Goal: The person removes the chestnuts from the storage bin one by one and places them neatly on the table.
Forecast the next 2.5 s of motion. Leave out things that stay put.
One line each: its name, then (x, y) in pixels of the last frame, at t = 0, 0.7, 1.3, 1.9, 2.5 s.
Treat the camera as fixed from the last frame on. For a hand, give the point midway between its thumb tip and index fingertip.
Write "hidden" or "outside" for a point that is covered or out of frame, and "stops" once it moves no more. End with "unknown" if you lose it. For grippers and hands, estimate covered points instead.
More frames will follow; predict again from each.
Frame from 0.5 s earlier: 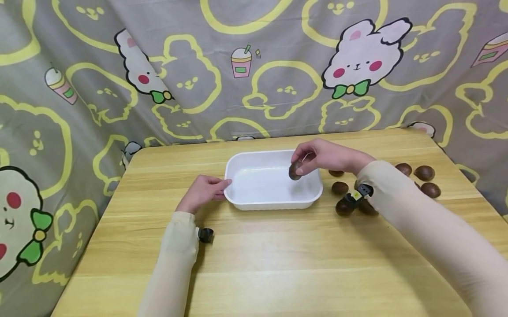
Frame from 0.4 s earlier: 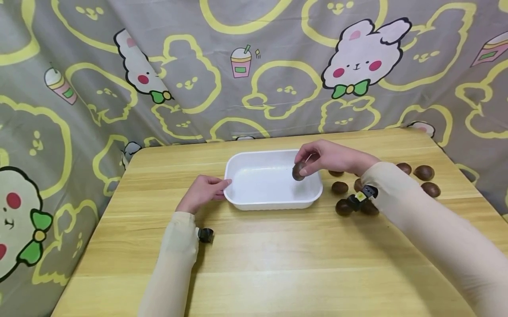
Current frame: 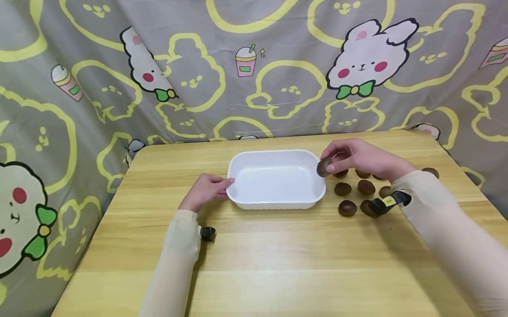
brown chestnut: (324, 167) (353, 173) (386, 190) (398, 207) (398, 211)
right hand: (325, 165) (356, 170) (391, 188) (405, 205) (405, 208)

